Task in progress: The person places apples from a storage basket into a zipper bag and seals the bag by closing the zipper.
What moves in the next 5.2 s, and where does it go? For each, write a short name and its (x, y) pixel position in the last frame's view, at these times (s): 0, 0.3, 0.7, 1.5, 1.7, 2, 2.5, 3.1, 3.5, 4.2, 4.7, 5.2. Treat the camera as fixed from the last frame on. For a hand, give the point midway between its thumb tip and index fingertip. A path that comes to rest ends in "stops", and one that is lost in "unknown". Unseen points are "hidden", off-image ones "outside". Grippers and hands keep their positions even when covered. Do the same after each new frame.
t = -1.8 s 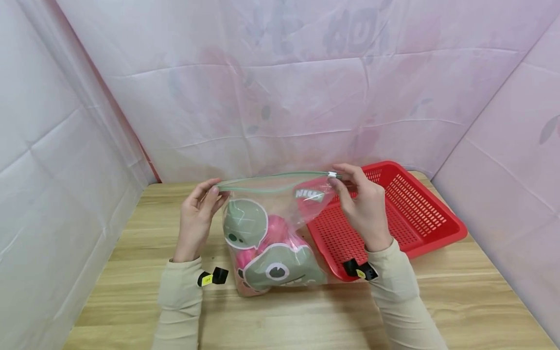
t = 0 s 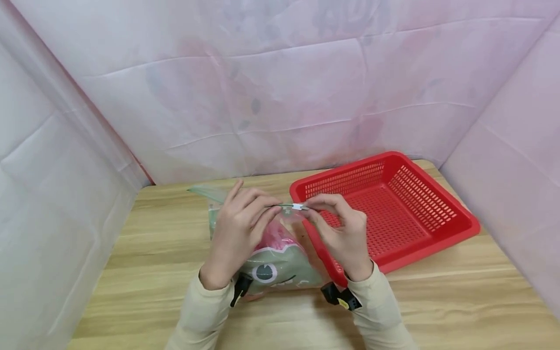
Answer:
left hand: (288, 208) (288, 204) (304, 210) (292, 212) (291, 214) (288, 212) (289, 212) (289, 211) (288, 211) (288, 210) stops
right hand: (314, 209) (308, 211) (305, 212) (301, 215) (301, 216) (298, 217) (298, 215) (301, 214) (302, 214) stops

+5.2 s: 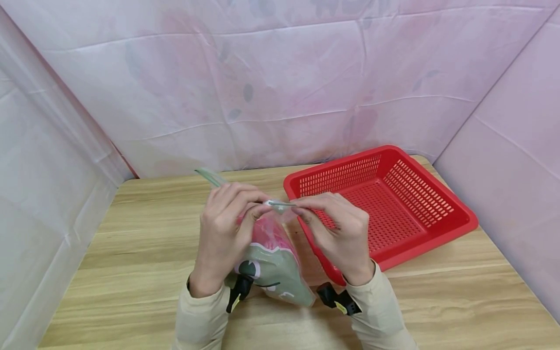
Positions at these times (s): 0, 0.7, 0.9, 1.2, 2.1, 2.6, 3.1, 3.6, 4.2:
left hand: (278, 204) (276, 203) (275, 203) (275, 203) (273, 202) (271, 202) (271, 202) (269, 200) (267, 198)
right hand: (302, 208) (304, 207) (305, 207) (305, 207) (307, 205) (309, 204) (311, 203) (315, 200) (318, 197)

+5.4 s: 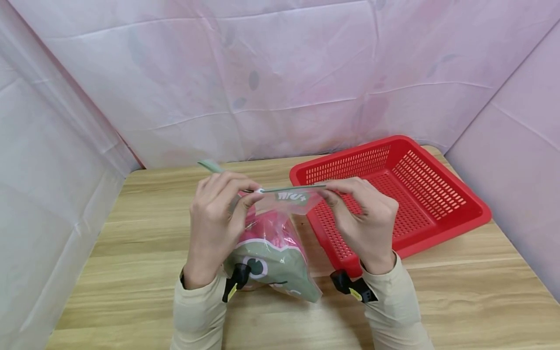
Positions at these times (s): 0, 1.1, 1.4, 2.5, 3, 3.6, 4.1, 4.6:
left hand: (269, 192) (266, 192) (265, 191) (262, 191) (261, 190) (257, 188) (254, 186) (250, 186)
right hand: (329, 188) (332, 186) (333, 185) (336, 184) (337, 184) (340, 182) (342, 180) (343, 179)

